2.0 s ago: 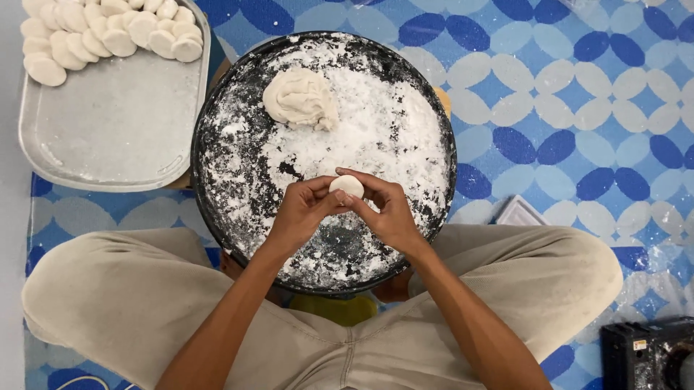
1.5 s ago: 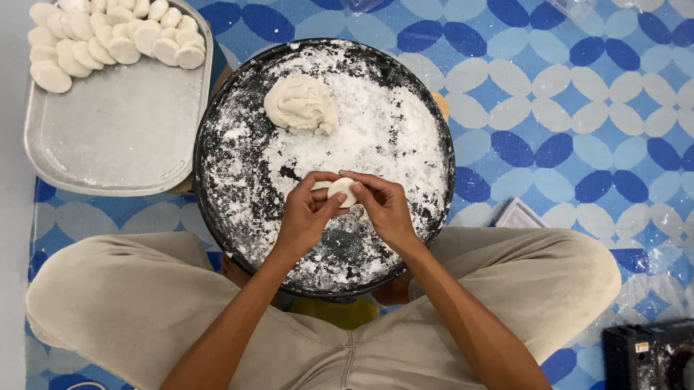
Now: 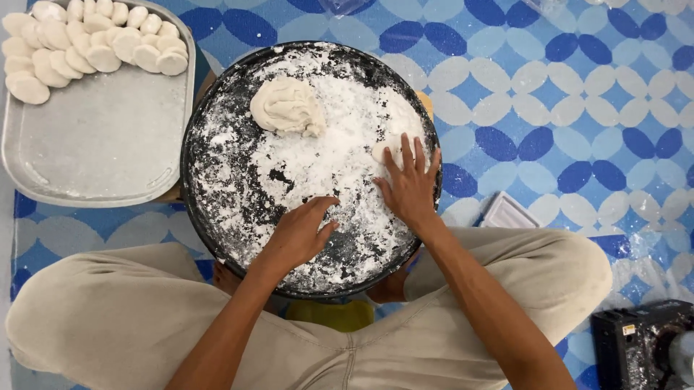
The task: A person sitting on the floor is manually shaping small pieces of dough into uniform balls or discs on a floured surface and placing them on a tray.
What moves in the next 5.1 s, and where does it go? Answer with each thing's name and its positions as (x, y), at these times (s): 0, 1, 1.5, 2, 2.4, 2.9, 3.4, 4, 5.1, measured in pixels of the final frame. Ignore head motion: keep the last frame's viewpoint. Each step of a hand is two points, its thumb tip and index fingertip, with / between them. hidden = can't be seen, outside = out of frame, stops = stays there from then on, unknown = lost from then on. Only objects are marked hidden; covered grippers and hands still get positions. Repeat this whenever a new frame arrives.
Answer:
small white dough disc: (386, 154) (384, 150) (383, 152) (381, 152) (380, 151) (378, 153) (377, 152) hidden (364, 156)
left hand: (330, 224)/(335, 200) (320, 228)/(324, 207) stops
right hand: (373, 177)/(386, 151) (363, 161)/(387, 125) (353, 190)/(374, 152) (355, 185)/(375, 144) (369, 182)/(395, 147) (350, 197)/(376, 158) (349, 194)/(369, 151) (349, 188)/(367, 145) (367, 167)/(397, 137)

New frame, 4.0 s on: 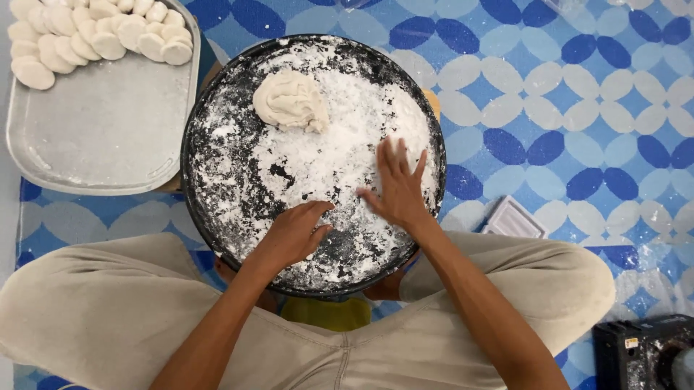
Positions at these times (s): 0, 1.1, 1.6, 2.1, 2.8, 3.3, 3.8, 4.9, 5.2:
small white dough disc: hidden (372, 154) (369, 154) (371, 153) (374, 151) (376, 154) (375, 153) (226, 175) (138, 122)
left hand: (325, 226)/(330, 206) (324, 226)/(329, 205) (322, 226)/(327, 206) (322, 225)/(326, 205) (322, 225)/(327, 204) (319, 228)/(325, 206) (317, 224)/(322, 203) (227, 178)/(228, 169) (143, 121)/(145, 111)
right hand: (355, 186)/(376, 143) (375, 165)/(408, 137) (346, 195)/(372, 151) (344, 197)/(358, 146) (345, 195)/(370, 148) (370, 169)/(380, 142) (373, 158)/(376, 149) (238, 181)/(239, 172) (152, 138)/(150, 108)

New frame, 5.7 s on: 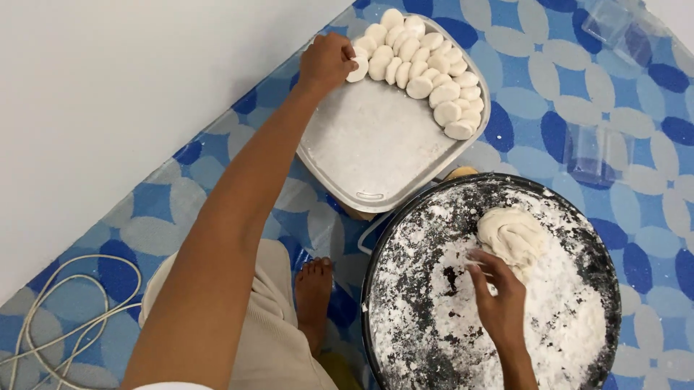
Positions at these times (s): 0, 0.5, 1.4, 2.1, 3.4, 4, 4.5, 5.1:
small white dough ball: hidden hidden hidden hidden (597, 368) (541, 358) (520, 357) (501, 337)
left hand: (352, 66)/(349, 62) (335, 53)/(331, 54) (462, 256)/(514, 226) (474, 249)/(533, 228) (498, 268)/(533, 223) (541, 372)/(538, 356) (505, 335)/(520, 326) (511, 347)/(511, 344)
right hand: (470, 269)/(473, 254) (518, 259)/(540, 245) (480, 260)/(513, 243) (487, 256)/(505, 252) (581, 379)/(593, 337) (536, 375)/(572, 356) (501, 368)/(580, 351) (500, 350)/(563, 318)

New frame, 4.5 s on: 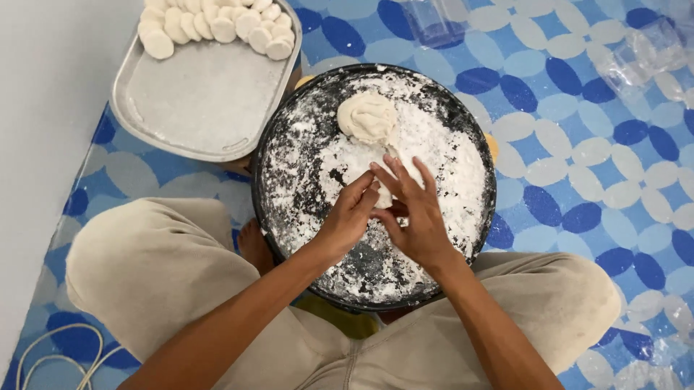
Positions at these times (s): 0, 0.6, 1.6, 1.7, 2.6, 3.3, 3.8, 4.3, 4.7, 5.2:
small white dough ball: (382, 194) (369, 190) (345, 179) (348, 178) hidden (390, 174) (361, 147) (366, 155) (370, 161) (375, 168)
left hand: (372, 187)/(388, 176) (378, 192)/(388, 193) (327, 154)/(354, 190) (324, 151)/(359, 189) (379, 193)/(375, 180) (398, 171)/(398, 169) (381, 142)/(378, 136) (361, 142)/(370, 128) (363, 147)/(375, 135) (380, 143)/(395, 148)
right hand: (367, 208)/(393, 158) (376, 200)/(392, 146) (394, 162)/(402, 152) (397, 160)/(401, 153) (396, 208)/(398, 162) (412, 171)/(410, 170) (430, 159)/(429, 145) (429, 164)/(428, 150) (416, 168)/(414, 154) (412, 169)/(417, 159)

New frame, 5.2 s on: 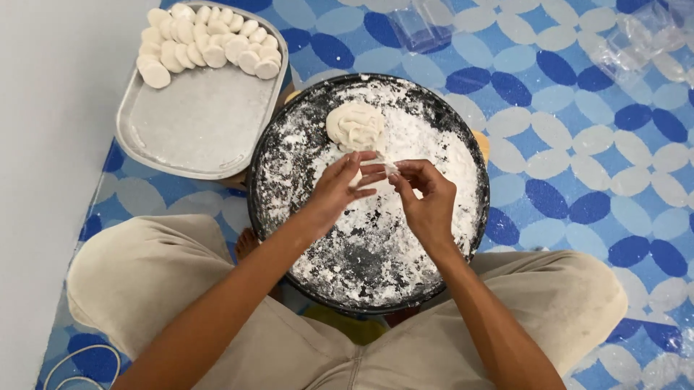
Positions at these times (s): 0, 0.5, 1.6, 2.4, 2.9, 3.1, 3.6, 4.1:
small white dough ball: (356, 178) (377, 191) (386, 186) (379, 187) (375, 187) (374, 187) (394, 197) (399, 223)
left hand: (357, 152)/(376, 154) (374, 164)/(390, 147) (383, 186)/(385, 155) (365, 208)/(394, 153) (373, 192)/(387, 146) (370, 184)/(355, 134) (389, 195)/(393, 213) (395, 219)/(398, 234)
right hand: (393, 176)/(397, 166) (364, 202)/(376, 177) (386, 208)/(387, 182) (392, 190)/(387, 179) (387, 204)/(379, 188) (367, 209)/(393, 159) (377, 198)/(378, 185) (372, 216)/(376, 155)

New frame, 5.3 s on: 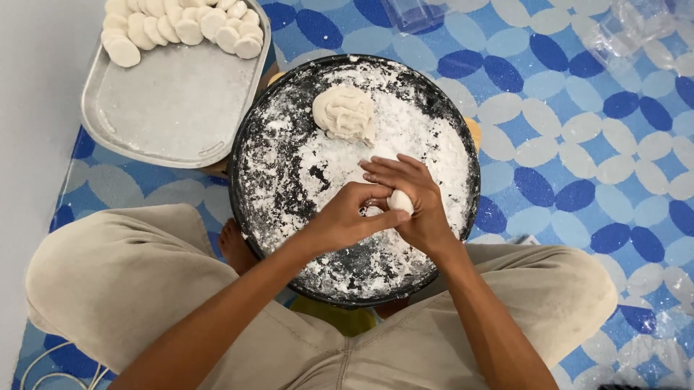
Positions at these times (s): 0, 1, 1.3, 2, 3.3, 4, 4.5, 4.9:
small white dough ball: (401, 203) (401, 211) (404, 205) (403, 202) (405, 219) (405, 212) (391, 208) (398, 205)
left hand: (399, 220)/(406, 207) (393, 218)/(399, 206) (400, 216)/(390, 172) (414, 219)/(409, 195) (392, 233)/(407, 208) (413, 234)/(416, 223) (388, 226)/(395, 210) (396, 225)/(402, 197)
right hand: (361, 202)/(365, 178) (363, 203)/(371, 166) (362, 185)/(374, 161) (378, 182)/(381, 153) (358, 217)/(356, 203) (369, 197)/(372, 163) (375, 215)/(363, 179) (355, 206)/(367, 163)

